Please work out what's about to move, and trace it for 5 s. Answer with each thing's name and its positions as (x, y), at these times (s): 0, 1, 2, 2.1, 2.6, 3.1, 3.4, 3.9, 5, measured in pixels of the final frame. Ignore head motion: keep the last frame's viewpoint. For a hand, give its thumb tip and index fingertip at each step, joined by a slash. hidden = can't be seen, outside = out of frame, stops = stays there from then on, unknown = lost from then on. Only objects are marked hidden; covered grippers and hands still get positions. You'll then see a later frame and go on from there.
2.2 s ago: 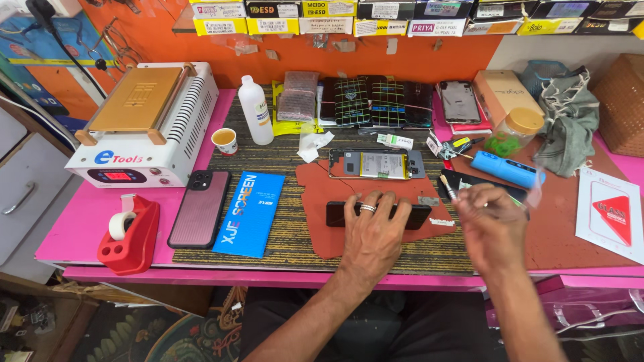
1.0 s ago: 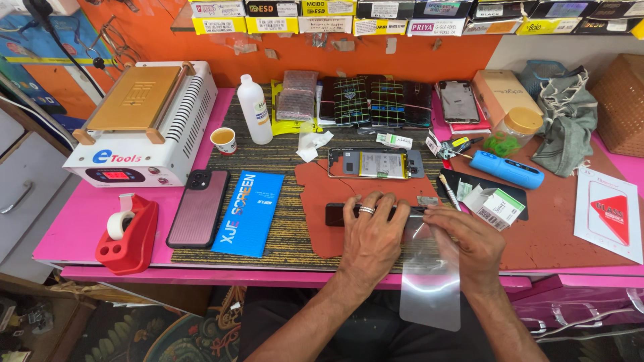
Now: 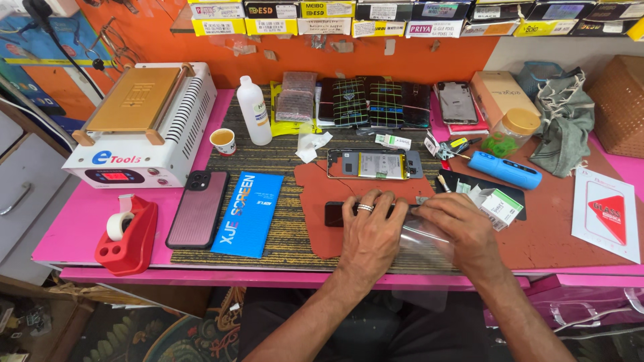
black phone display assembly: (376, 214) (376, 215) (376, 215) (377, 215) (375, 215) (375, 213) (379, 208) (348, 199) (351, 202)
clear plastic film sheet: (423, 259) (436, 273) (424, 271) (424, 268) (425, 270) (420, 254) (456, 204) (412, 198) (397, 181)
left hand: (392, 220)/(400, 205) (393, 220)/(401, 208) (392, 220)/(402, 207) (394, 219)/(402, 206) (394, 225)/(402, 207) (383, 231)/(390, 197) (318, 176)/(314, 166) (298, 167)/(346, 157) (307, 161)/(349, 147)
right hand: (422, 224)/(419, 208) (430, 227)/(427, 214) (423, 227)/(422, 213) (422, 227)/(422, 213) (422, 223)/(420, 211) (418, 215)/(412, 199) (422, 202)/(421, 193) (390, 211)/(391, 204) (382, 207)/(378, 207)

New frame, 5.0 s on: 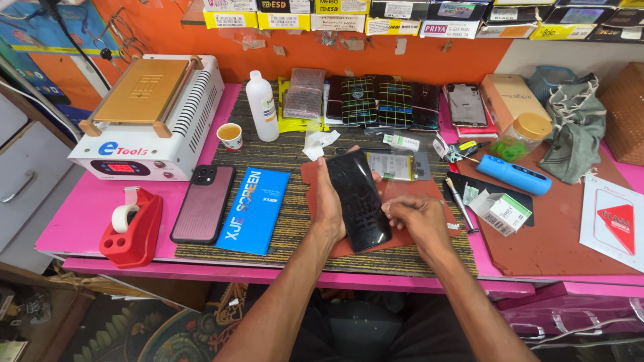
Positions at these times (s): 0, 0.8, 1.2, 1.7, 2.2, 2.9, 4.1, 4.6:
black phone display assembly: (358, 201) (361, 204) (358, 204) (357, 203) (370, 199) (378, 205) stops
clear plastic film sheet: (404, 181) (409, 152) (405, 184) (411, 196) (438, 168) (434, 185) hidden (408, 280)
left hand: (315, 158)/(357, 146) (320, 160)/(361, 150) (317, 161)/(357, 149) (315, 163)/(353, 151) (307, 161)/(335, 147) (399, 224)/(409, 206) (397, 218)/(408, 211) (395, 217)/(405, 213)
right hand: (388, 207)/(384, 207) (383, 189)/(382, 192) (388, 219)/(388, 222) (393, 234)/(394, 239) (421, 208)/(419, 200) (433, 216)/(427, 207) (443, 255)/(449, 240) (427, 250)/(435, 242)

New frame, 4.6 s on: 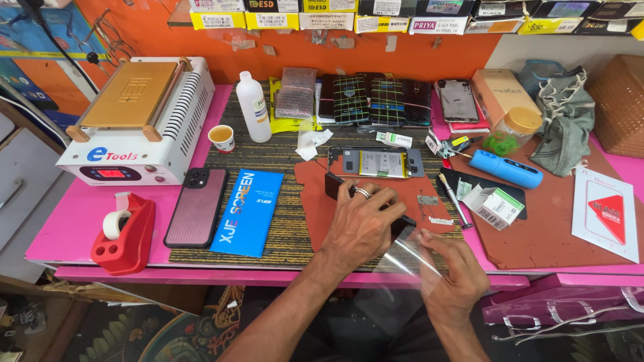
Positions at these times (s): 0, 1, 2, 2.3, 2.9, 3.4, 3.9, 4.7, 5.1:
black phone display assembly: (370, 205) (371, 205) (355, 187) (354, 187) (348, 186) (348, 187) (349, 187) (351, 176) (352, 170)
clear plastic film sheet: (401, 277) (400, 275) (430, 140) (432, 142) (424, 160) (421, 167) (420, 170) (442, 161) (452, 140)
left hand: (387, 215)/(397, 210) (389, 213)/(400, 207) (380, 218)/(382, 168) (379, 219)/(379, 168) (379, 216)/(374, 165) (379, 216)/(372, 167) (380, 217)/(373, 166) (393, 195)/(365, 147) (395, 178)/(365, 136)
right hand: (419, 246)/(427, 237) (420, 232)/(424, 226) (412, 176)/(406, 178) (408, 182)/(403, 186) (401, 196)/(394, 196) (403, 199)/(399, 204) (402, 204)/(399, 210) (408, 185)/(405, 180) (412, 173)/(408, 172)

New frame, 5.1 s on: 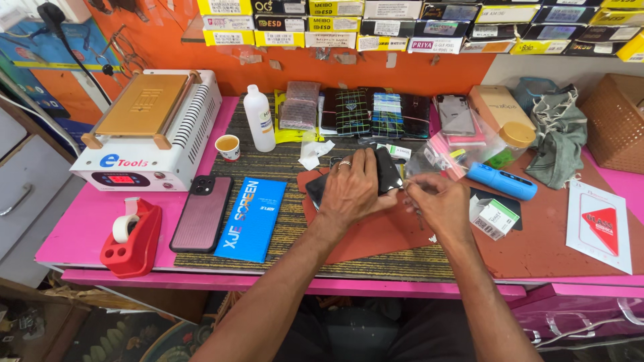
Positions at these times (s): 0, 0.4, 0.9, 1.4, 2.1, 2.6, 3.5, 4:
black phone display assembly: (353, 180) (361, 186) (358, 191) (360, 201) (364, 185) (361, 210) (370, 226) (370, 228)
clear plastic film sheet: (448, 153) (443, 152) (441, 158) (439, 161) (442, 195) (428, 196) (415, 168) (406, 167)
left hand: (394, 189)/(366, 149) (383, 213)/(387, 156) (375, 217)/(388, 167) (371, 224)/(395, 184) (294, 148)/(320, 142) (320, 167)/(349, 158) (340, 178)/(371, 174) (342, 180)/(371, 178)
right hand: (410, 183)/(407, 183) (415, 192)/(412, 192) (412, 202)/(408, 199) (409, 196)/(409, 199) (416, 200)/(414, 193) (399, 224)/(404, 228) (386, 205)/(384, 203) (383, 198)/(380, 196)

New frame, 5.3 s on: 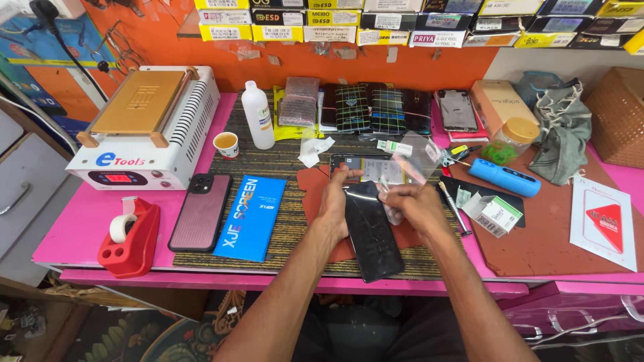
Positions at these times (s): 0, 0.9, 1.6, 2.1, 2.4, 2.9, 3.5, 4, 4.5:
black phone display assembly: (372, 230) (359, 211) (343, 189) stops
clear plastic film sheet: (411, 163) (379, 214) (365, 199) (366, 201) (371, 199) (375, 201) (396, 209) (406, 212) (406, 212)
left hand: (343, 167)/(360, 173) (313, 158)/(338, 163) (297, 171)/(338, 157) (299, 174)/(338, 155) (298, 175)/(338, 156) (298, 176)/(334, 156) (295, 180)/(331, 156) stops
right hand: (381, 196)/(382, 202) (411, 228)/(410, 235) (385, 225)/(381, 229) (371, 229)/(369, 234) (370, 231)/(368, 236) (372, 231)/(368, 234) (376, 230)/(372, 234) (381, 228)/(377, 231) (375, 234)/(374, 236)

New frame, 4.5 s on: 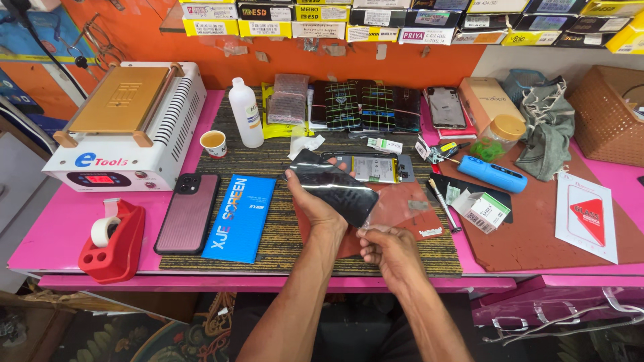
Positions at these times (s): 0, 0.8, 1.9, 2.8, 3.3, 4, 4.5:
black phone display assembly: (332, 188) (328, 189) (329, 188) (365, 179) (354, 180) stops
clear plastic film sheet: (394, 209) (399, 217) (398, 218) (452, 192) (405, 198) (432, 116) (426, 123)
left hand: (285, 175)/(317, 156) (286, 177)/(316, 161) (285, 173)/(319, 158) (342, 184)/(338, 172) (354, 141)/(363, 157) (346, 131)/(368, 141) (346, 128)/(375, 145)
right hand: (365, 231)/(364, 234) (365, 231)/(360, 232) (361, 236)/(360, 238) (428, 193)/(428, 185) (404, 166)/(405, 153) (402, 157)/(403, 148) (394, 157)/(394, 150)

